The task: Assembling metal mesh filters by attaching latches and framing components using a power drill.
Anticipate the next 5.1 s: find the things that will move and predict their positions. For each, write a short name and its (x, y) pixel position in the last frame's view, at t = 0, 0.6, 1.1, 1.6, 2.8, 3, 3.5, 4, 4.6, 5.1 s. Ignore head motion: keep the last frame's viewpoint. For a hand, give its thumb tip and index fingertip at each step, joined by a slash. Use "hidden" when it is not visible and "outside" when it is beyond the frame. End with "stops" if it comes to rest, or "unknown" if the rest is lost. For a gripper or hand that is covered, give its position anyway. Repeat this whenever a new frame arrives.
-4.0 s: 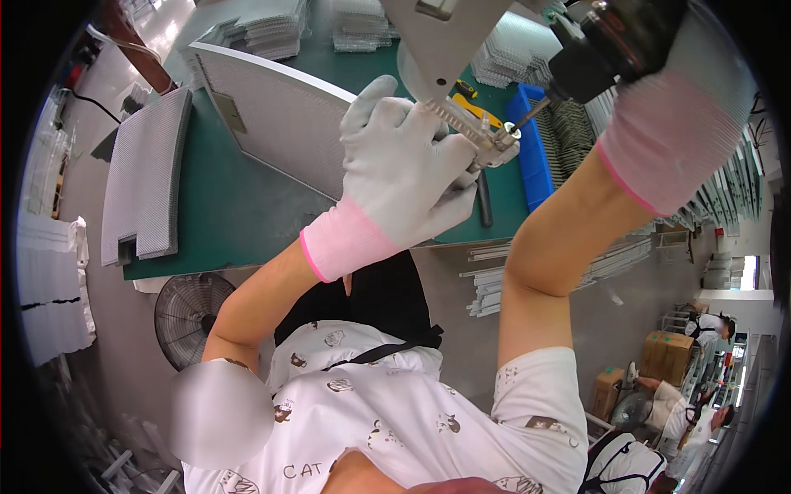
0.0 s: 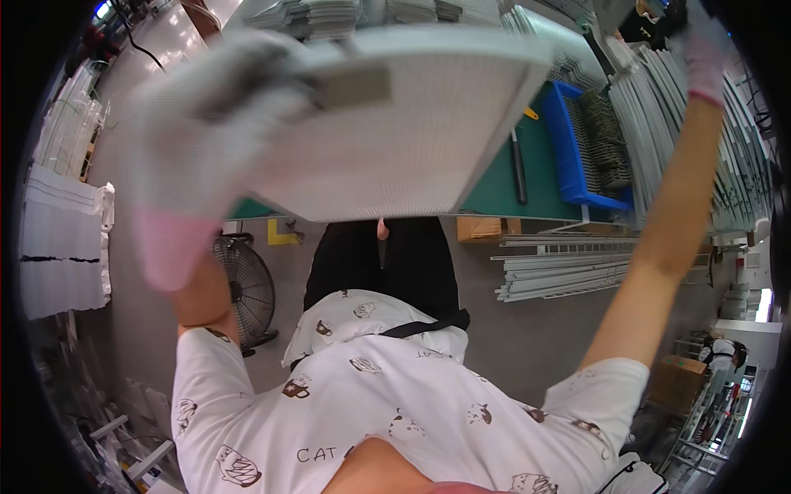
framed metal mesh filter: (371, 136) (403, 171) (407, 180) (418, 164) hidden hidden hidden hidden hidden hidden
black-handled mallet: (518, 161) (522, 138) (520, 150) (538, 149) stops
notched metal mesh sheet: (200, 118) (200, 118) (200, 118) (200, 118) (200, 118) (197, 116) (199, 113) (200, 115) (197, 123) (168, 90)
left hand: (281, 108)/(283, 66) (386, 267)/(401, 249) (359, 262)/(358, 237) (336, 236)/(344, 232) (158, 184)/(155, 154) (166, 181)/(166, 159) (162, 191)/(154, 171) (155, 206)/(141, 176) (156, 196)/(138, 173) (109, 154)/(95, 134)

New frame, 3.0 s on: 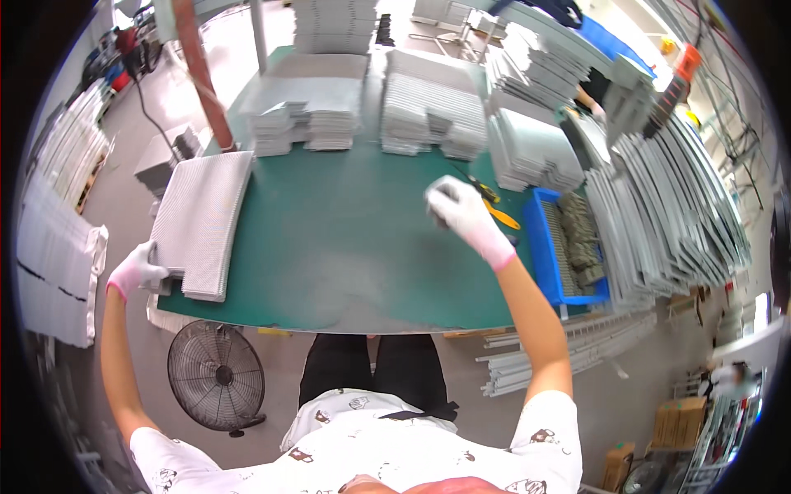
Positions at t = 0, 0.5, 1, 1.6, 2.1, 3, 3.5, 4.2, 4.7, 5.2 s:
notched metal mesh sheet: (198, 220) (200, 220) (199, 217) (197, 227) (172, 192) (359, 260) (393, 254) (393, 254) (397, 246) hidden
notched metal mesh sheet: (309, 86) (302, 86) (309, 64) (293, 100) (299, 101) (395, 110) (402, 247) (396, 246) stops
left hand: (165, 273)/(164, 249) (162, 284)/(152, 260) (153, 295)/(139, 258) (155, 286)/(137, 256) (112, 235)/(98, 205) (321, 318)/(287, 283) (310, 257)/(324, 258) (354, 272)/(339, 257) (355, 280)/(332, 254) (355, 283)/(365, 266)
right hand: (431, 199)/(431, 202) (327, 108)/(337, 107) (335, 43)/(347, 40) (339, 101)/(349, 95) (334, 106)/(349, 94) (435, 43)/(419, 35) (489, 253)/(484, 239) (454, 267)/(462, 255) (446, 276)/(462, 255) (462, 151)/(476, 146)

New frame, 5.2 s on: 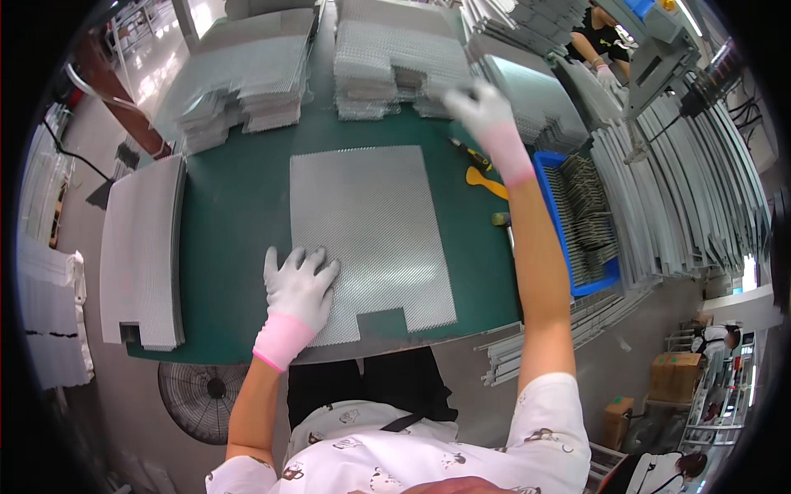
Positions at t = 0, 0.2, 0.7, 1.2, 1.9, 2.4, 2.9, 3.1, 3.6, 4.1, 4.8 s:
notched metal mesh sheet: (395, 40) (409, 37) (404, 36) (408, 33) (408, 35) (410, 30) (415, 31) (414, 32) (419, 31) (408, 35) (415, 31)
left hand: (332, 286)/(341, 264) (334, 287)/(343, 265) (331, 290)/(340, 265) (332, 287)/(341, 265) (332, 289)/(341, 264) (333, 289)/(342, 264) (335, 276)/(337, 254) (329, 261)/(333, 239) (375, 1)/(344, 8) (361, 24)/(352, 16) (348, 23)/(334, 46)
right hand: (454, 108)/(471, 101) (446, 64)/(465, 64) (445, 63)/(470, 55) (474, 30)/(483, 24) (450, 40)/(467, 46) (469, 20)/(479, 29) (498, 21)/(503, 11) (494, 34)/(507, 17) (486, 45)/(502, 25) (459, 42)/(466, 40) (486, 13)/outside

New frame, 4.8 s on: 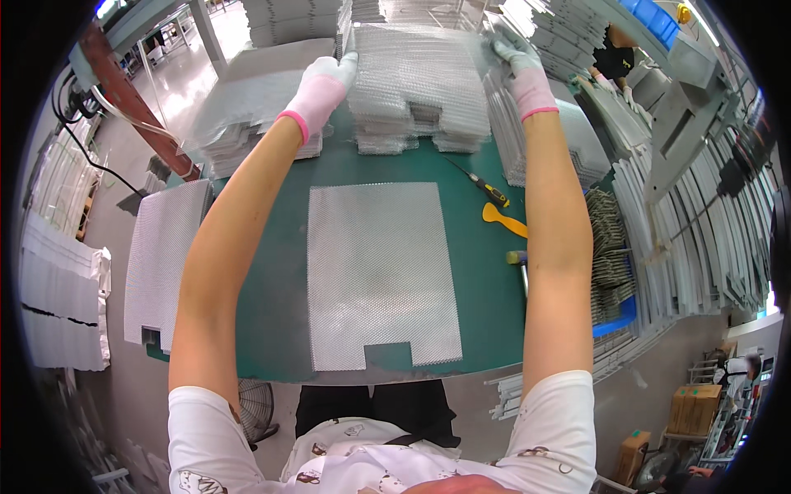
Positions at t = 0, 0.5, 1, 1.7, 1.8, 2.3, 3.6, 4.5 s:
notched metal mesh sheet: (423, 64) (434, 65) (432, 62) (404, 220) (399, 240) (380, 286) (378, 274) (378, 274)
left hand: (356, 60)/(345, 81) (313, 16)/(337, 31) (384, 83)/(375, 56) (283, 199)/(313, 174) (332, 250)/(311, 214) (324, 302)/(300, 265) (340, 305)/(348, 296) (354, 301)/(345, 294)
right hand: (493, 42)/(495, 26) (511, 51)/(513, 40) (509, 16)/(511, 8) (525, 225)/(514, 176) (496, 267)/(496, 224) (457, 318)/(471, 287) (323, 118)/(330, 108) (346, 79)/(345, 59)

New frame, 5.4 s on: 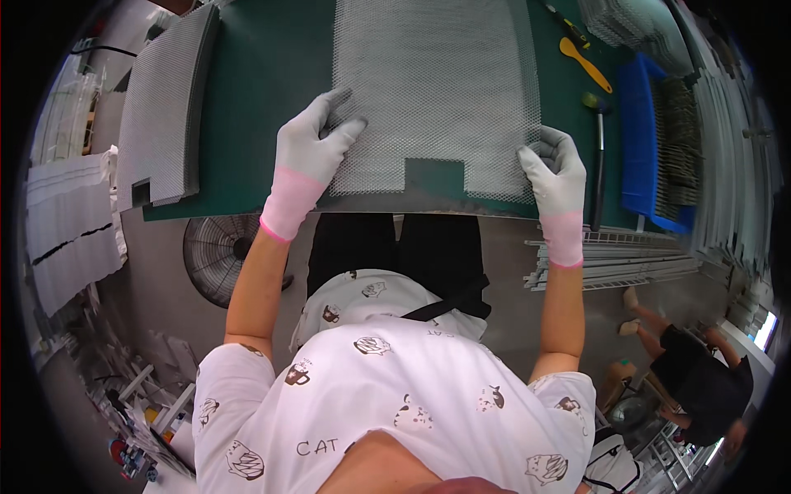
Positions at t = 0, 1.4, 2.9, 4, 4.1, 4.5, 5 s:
notched metal mesh sheet: (435, 94) (446, 77) (446, 77) hidden hidden hidden hidden
notched metal mesh sheet: hidden (662, 4) outside (432, 87) stops
left hand: (359, 122)/(342, 94) (365, 124)/(383, 118) (378, 115)/(370, 72) (371, 117)/(333, 79) (372, 117)/(336, 79) (366, 127)/(333, 89) (370, 121)/(333, 84)
right hand: (522, 148)/(534, 131) (548, 62)/(551, 53) (562, 42)/outside (530, 127)/(537, 106) (529, 128)/(537, 107) (522, 134)/(528, 113) (428, 204)/(451, 131)

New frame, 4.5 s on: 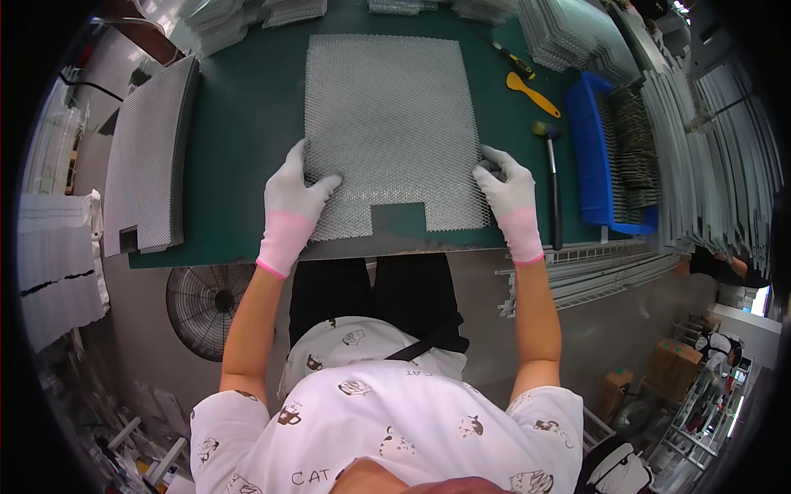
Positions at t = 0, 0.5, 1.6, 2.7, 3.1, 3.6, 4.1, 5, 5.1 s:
notched metal mesh sheet: (393, 133) (391, 131) (407, 122) (395, 165) (399, 165) (399, 159) (400, 157) (403, 191) (403, 193)
olive plastic latch: hidden hidden (647, 187) (425, 267) (423, 261) (425, 265) (429, 248) (426, 266) (427, 267)
left hand: (335, 178)/(303, 142) (338, 171)/(303, 138) (337, 197)/(359, 160) (375, 257)/(386, 251) (375, 261)/(387, 253) (431, 243)/(395, 233) (426, 235)/(395, 226) unknown
right hand: (479, 170)/(483, 150) (396, 245)/(412, 175) (647, 192)/(645, 189) (435, 268)/(427, 265) (433, 262)/(424, 259) (424, 265)/(418, 259) (427, 249)/(419, 247) (433, 267)/(425, 268) (432, 266)/(426, 267)

